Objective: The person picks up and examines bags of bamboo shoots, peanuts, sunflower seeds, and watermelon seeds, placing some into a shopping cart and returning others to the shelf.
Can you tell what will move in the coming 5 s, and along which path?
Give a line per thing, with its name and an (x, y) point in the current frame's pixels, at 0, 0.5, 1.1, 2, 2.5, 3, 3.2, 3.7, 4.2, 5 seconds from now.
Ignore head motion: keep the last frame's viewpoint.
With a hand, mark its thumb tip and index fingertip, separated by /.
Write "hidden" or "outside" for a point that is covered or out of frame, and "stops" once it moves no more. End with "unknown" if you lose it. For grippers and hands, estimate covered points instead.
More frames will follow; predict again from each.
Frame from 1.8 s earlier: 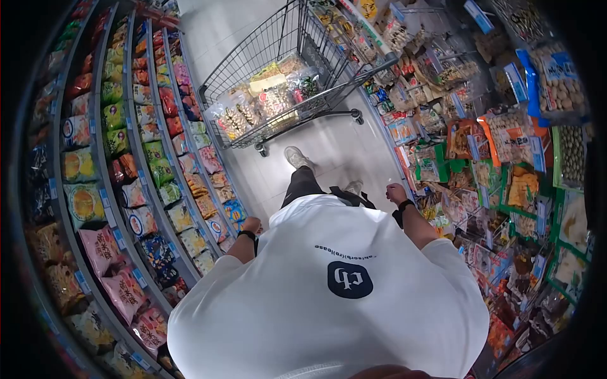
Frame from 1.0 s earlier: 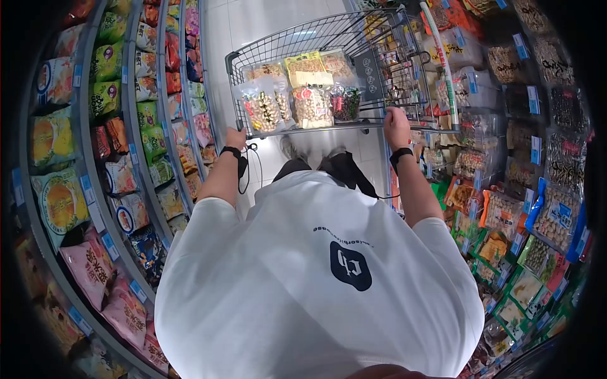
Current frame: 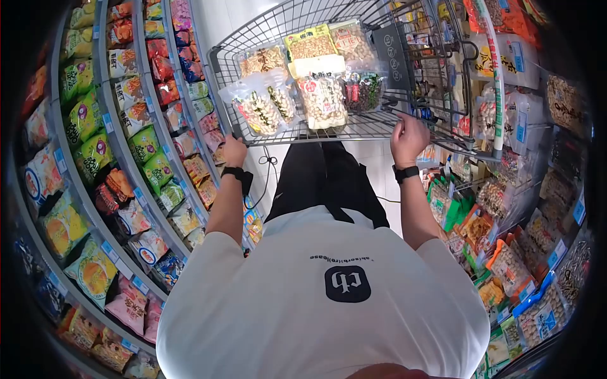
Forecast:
wire shopping cart: (327, 76) (328, 52) (360, 29) stops
cream-topped peanut bag: (322, 94) (322, 94) (322, 94) (324, 68) (322, 67) (344, 30) (392, 27) (484, 171) (480, 259) (495, 275)
left hand: (240, 138)/(231, 137) (239, 114)/(230, 114) (287, 69)/(282, 69) (324, 66)/(309, 66) (321, 58)/(314, 61) (335, 31)/(330, 21) (382, 24)/(376, 10) (488, 206)/(487, 193) (474, 293)/(477, 280) (471, 299)/(498, 294)
right hand: (402, 122)/(400, 117) (407, 88)/(404, 83) (357, 51)/(358, 50) (324, 60)/(323, 62) (319, 59)/(326, 62) (352, 27)/(367, 19) (405, 49)/(418, 36) (475, 233)/(485, 215) (460, 308)/(471, 294) (483, 317)/(494, 299)

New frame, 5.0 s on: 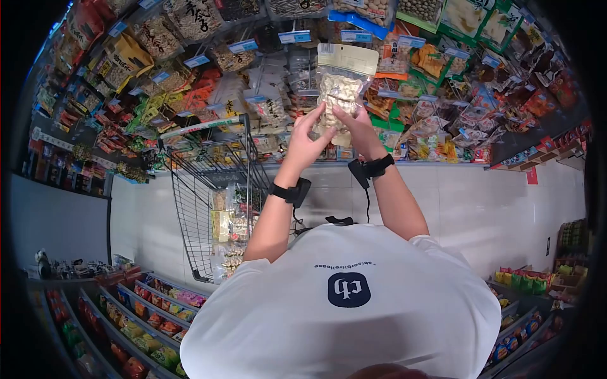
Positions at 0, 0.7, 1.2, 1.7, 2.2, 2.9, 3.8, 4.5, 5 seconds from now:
cream-topped peanut bag: (341, 95) (315, 104) (300, 99) (296, 113) (300, 94) (301, 62) (299, 63) (301, 48) (301, 50)
left hand: (332, 129)/(319, 100) (301, 115)/(301, 106) (291, 112)/(284, 102) (278, 123)/(269, 106) (281, 71)/(287, 76) (276, 43)/(285, 46) (274, 46)/(283, 47) (279, 32)/(287, 40) (281, 38)/(283, 41)
right hand: (339, 106)/(338, 94) (331, 110)/(329, 102) (315, 107)/(331, 95) (296, 113)/(299, 106) (307, 68)/(308, 66) (311, 44)/(314, 40) (309, 48)/(312, 48) (309, 29)/(311, 30) (314, 42)/(320, 39)

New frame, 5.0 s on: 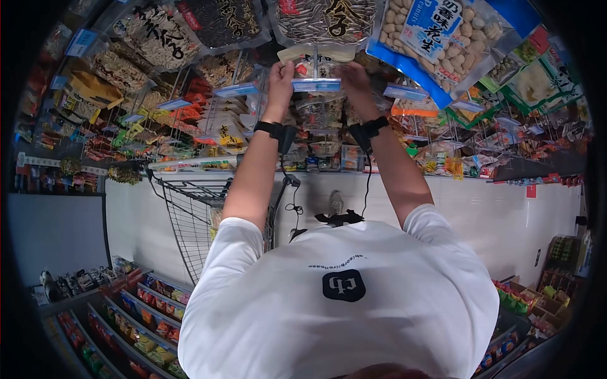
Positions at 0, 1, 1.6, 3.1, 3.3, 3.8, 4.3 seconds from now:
clear silver peanut pouch: (232, 293) (232, 293) (232, 293) (192, 252) (218, 236) (330, 232) (360, 223)
left hand: (290, 62)/(293, 63) (226, 288)/(230, 286) (247, 303)/(247, 303) (184, 264)/(193, 252) (201, 246)/(215, 233) (294, 236)/(313, 225) (328, 230)/(345, 220)
right hand: (335, 70)/(342, 63) (234, 224)/(232, 222) (235, 269)/(236, 266) (200, 243)/(202, 240) (239, 228)/(235, 227) (363, 228)/(349, 225) (387, 219)/(375, 204)

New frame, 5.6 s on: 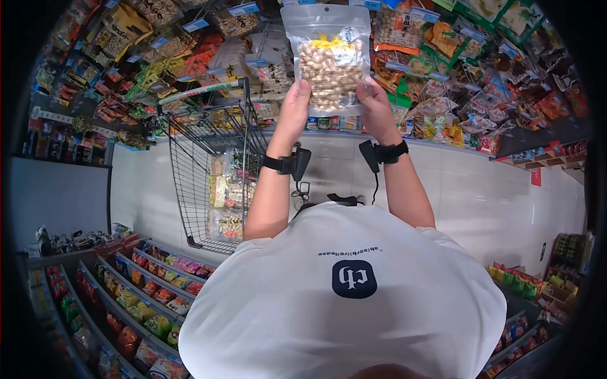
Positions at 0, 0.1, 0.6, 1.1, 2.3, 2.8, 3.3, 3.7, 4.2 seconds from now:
clear silver peanut pouch: (329, 62) (329, 62) (327, 62) (352, 73) (362, 32) (361, 29) (358, 24) (357, 23) (356, 16)
left hand: (304, 80)/(317, 79) (303, 80)/(317, 79) (308, 81)/(317, 75) (335, 104)/(324, 71) (359, 40)/(350, 30) (357, 34)/(349, 23) (351, 21)/(344, 16) (346, 29)/(333, 20) (252, 113)/(254, 111)
right hand: (360, 83)/(348, 74) (359, 84)/(348, 75) (354, 82)/(358, 69) (353, 80)/(362, 70) (373, 35)/(382, 29) (372, 29)/(378, 23) (368, 20)/(369, 18) (371, 28)/(376, 26) (299, 69)/(301, 65)

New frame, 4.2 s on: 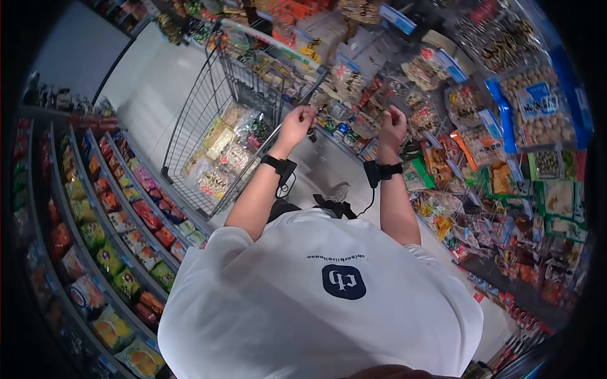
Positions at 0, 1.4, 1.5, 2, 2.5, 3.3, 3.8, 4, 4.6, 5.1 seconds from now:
clear silver peanut pouch: (211, 180) (199, 175) (195, 167) (237, 106) (344, 95) (348, 90) (387, 100) (380, 100) (381, 102) (364, 93)
left hand: (313, 112)/(314, 111) (195, 185)/(194, 186) (190, 178)/(187, 179) (219, 127)/(214, 114) (314, 106)/(310, 87) (342, 114)/(343, 97) (353, 109)/(347, 81) (348, 108)/(349, 98) (349, 117)/(357, 105) (356, 120)/(350, 106)
right hand: (386, 111)/(390, 107) (201, 175)/(209, 172) (199, 162)/(203, 160) (272, 102)/(265, 112) (386, 114)/(372, 113) (392, 111)/(381, 105) (394, 125)/(385, 108) (398, 138)/(383, 120) (397, 143)/(388, 127) (382, 126)/(401, 114)

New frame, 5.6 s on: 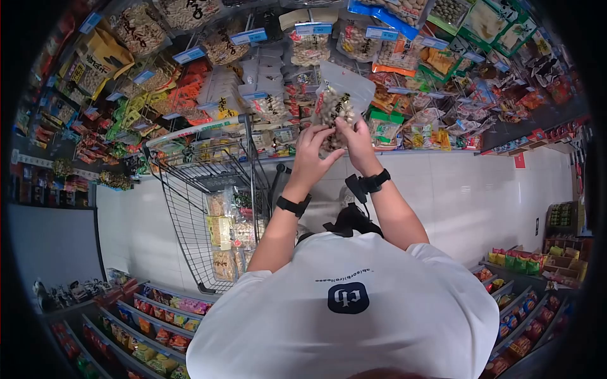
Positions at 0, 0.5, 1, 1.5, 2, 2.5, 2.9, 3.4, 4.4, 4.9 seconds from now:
clear silver peanut pouch: (339, 106) (366, 80) (370, 64) (370, 63) (365, 50) (358, 46) (358, 46) (358, 46) hidden hidden
cream-topped peanut bag: (240, 233) (240, 233) (240, 233) (240, 233) (240, 233) (240, 233) (240, 233) (240, 233) (230, 236) (174, 245)
left hand: (339, 152)/(332, 128) (364, 82)/(357, 73) (368, 67)/(358, 59) (367, 64)/(359, 57) (356, 52)/(348, 46) (300, 111)/(297, 108) (229, 249)/(232, 249) (237, 271)/(240, 269) (230, 239)/(236, 241) (180, 260)/(178, 258)
right hand: (338, 121)/(338, 113) (385, 82)/(382, 75) (390, 65)/(388, 57) (388, 63)/(387, 56) (379, 46)/(377, 45) (373, 67)/(376, 63) (270, 149)/(268, 145) (227, 227)/(227, 224) (236, 232)/(239, 226) (178, 231)/(180, 229)

